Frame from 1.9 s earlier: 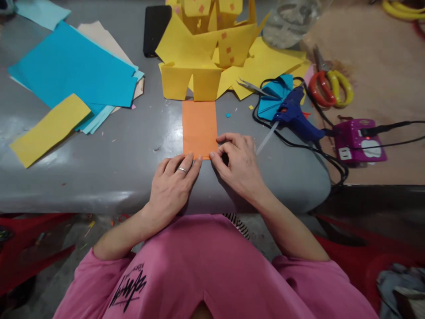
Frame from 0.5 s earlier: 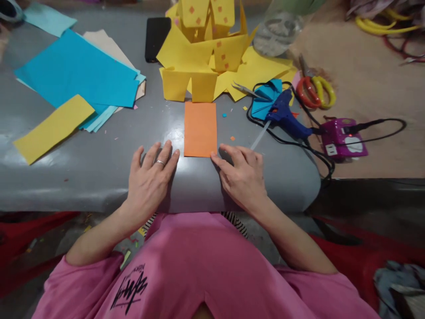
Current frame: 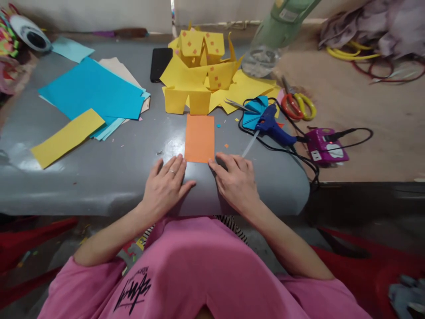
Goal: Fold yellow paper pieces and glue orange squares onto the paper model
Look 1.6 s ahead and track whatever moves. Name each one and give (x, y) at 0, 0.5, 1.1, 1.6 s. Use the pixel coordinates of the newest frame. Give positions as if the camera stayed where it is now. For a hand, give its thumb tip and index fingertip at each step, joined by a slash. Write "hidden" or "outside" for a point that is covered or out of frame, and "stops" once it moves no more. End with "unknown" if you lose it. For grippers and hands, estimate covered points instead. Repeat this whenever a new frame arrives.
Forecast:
orange paper sheet: (200, 138) (198, 141) (193, 184) (179, 162)
left hand: (195, 178)/(190, 160) (188, 162)/(186, 162) (190, 150)/(188, 152) (198, 138)/(186, 148)
right hand: (217, 169)/(209, 160) (207, 162)/(208, 164) (213, 155)/(215, 151) (242, 156)/(239, 152)

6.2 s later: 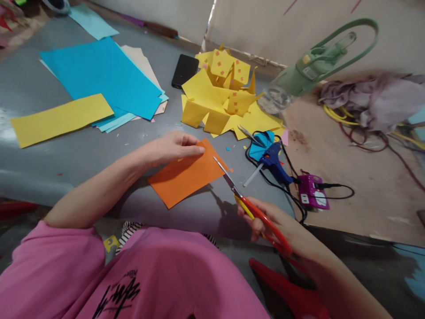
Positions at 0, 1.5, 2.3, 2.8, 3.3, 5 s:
orange paper sheet: (187, 175) (183, 183) (182, 183) (158, 154) (153, 153) (153, 153)
narrow orange paper strip: hidden hidden hidden (198, 164) (201, 168) (217, 138)
scissors with red and yellow handles: (243, 198) (238, 199) (235, 196) (241, 187) (243, 193) (233, 191)
left hand: (209, 153)/(198, 160) (212, 160)/(203, 170) (212, 162)/(202, 170) (170, 125)/(170, 124) (194, 158)/(191, 159) (220, 145)/(217, 122)
right hand: (240, 220)/(239, 216) (233, 213)/(232, 212) (227, 208)/(232, 209) (234, 197)/(235, 200) (236, 206)/(235, 206) (231, 220)/(216, 194)

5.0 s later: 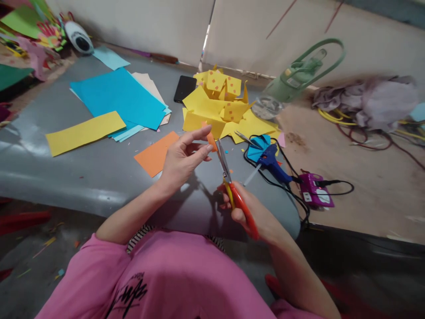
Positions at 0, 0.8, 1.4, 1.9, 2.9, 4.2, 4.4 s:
narrow orange paper strip: (211, 138) (212, 141) (212, 141) (214, 142) (235, 166) (229, 170) (223, 172)
scissors with red and yellow handles: (230, 186) (231, 187) (230, 186) (232, 189) (278, 148) (279, 156) (274, 163)
left hand: (215, 146)/(212, 127) (216, 151)/(214, 130) (217, 152)/(214, 131) (217, 153)/(214, 127) (230, 181)/(217, 121) (215, 176)/(208, 178) (209, 172)/(203, 175)
right hand: (228, 209)/(217, 192) (231, 210)/(220, 196) (230, 208)/(221, 198) (230, 213)/(220, 198) (240, 153)/(242, 154) (237, 163)/(249, 159) (233, 172)/(245, 169)

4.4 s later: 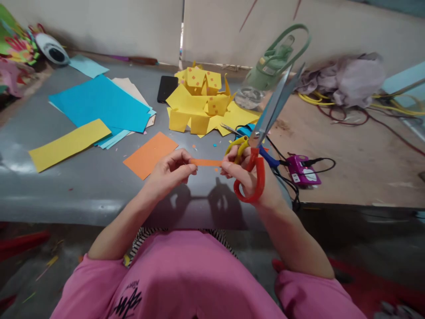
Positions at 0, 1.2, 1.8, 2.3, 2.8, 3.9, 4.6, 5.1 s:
narrow orange paper strip: (207, 163) (192, 153) (198, 155) (196, 156) (193, 154) (196, 159) (197, 159) (159, 154)
scissors with red and yellow handles: (254, 148) (222, 182) (217, 183) (212, 184) (221, 177) (211, 182) (212, 180) hidden
left hand: (196, 166)/(191, 170) (191, 148)/(180, 152) (199, 151)/(189, 155) (197, 150)/(187, 155) (194, 149)/(185, 154) (193, 153)/(187, 157) (195, 153)/(189, 156) (167, 147)/(166, 159)
right hand: (218, 162)/(229, 158) (209, 209)/(208, 191) unknown

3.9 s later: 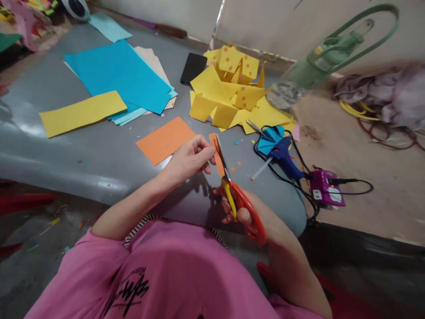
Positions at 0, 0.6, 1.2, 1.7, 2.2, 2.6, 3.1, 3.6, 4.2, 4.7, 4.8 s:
narrow orange paper strip: (217, 155) (219, 155) (178, 143) (179, 149) (187, 157) (219, 166) (222, 174) (218, 182) (224, 180) (206, 129) (206, 127)
scissors with red and yellow handles: (230, 183) (232, 182) hidden hidden hidden (261, 173) (255, 165) (242, 167) (269, 147) (241, 183) (240, 183)
left hand: (215, 148)/(209, 152) (218, 149)/(211, 151) (188, 136)/(185, 149) (190, 141)/(180, 158) (202, 141)/(192, 159) (222, 153)/(214, 164) (217, 154)/(228, 158) (223, 157)/(220, 159) (219, 188)/(216, 185) (217, 143)/(209, 145) (216, 139)/(210, 141)
right hand: (229, 210)/(215, 196) (238, 204)/(213, 194) unknown

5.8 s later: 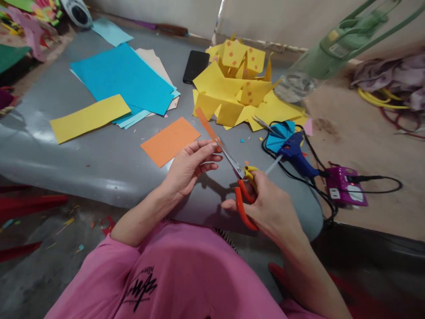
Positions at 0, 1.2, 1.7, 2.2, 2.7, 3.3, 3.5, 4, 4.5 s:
narrow orange paper strip: (208, 128) (211, 131) (210, 130) (212, 132) (223, 146) (220, 184) (227, 181) (224, 151) (227, 156)
scissors with red and yellow handles: (242, 179) (242, 182) (242, 179) (241, 180) (275, 168) (262, 166) (267, 161) (242, 186) (240, 187)
left hand: (220, 142)/(214, 145) (223, 141)/(216, 145) (224, 143)/(217, 148) (224, 146)/(216, 150) (236, 155)/(223, 157) (226, 178)/(220, 184) (230, 176)/(223, 179) (227, 145)/(216, 155) (231, 152)/(220, 160)
right hand: (219, 194)/(239, 177) (222, 192)/(242, 189) (218, 190)/(240, 175) (220, 189)/(240, 174) (235, 172)/(252, 170) (229, 176)/(244, 171) (233, 172)/(246, 169) (225, 204)/(228, 194) (242, 216)/(227, 202)

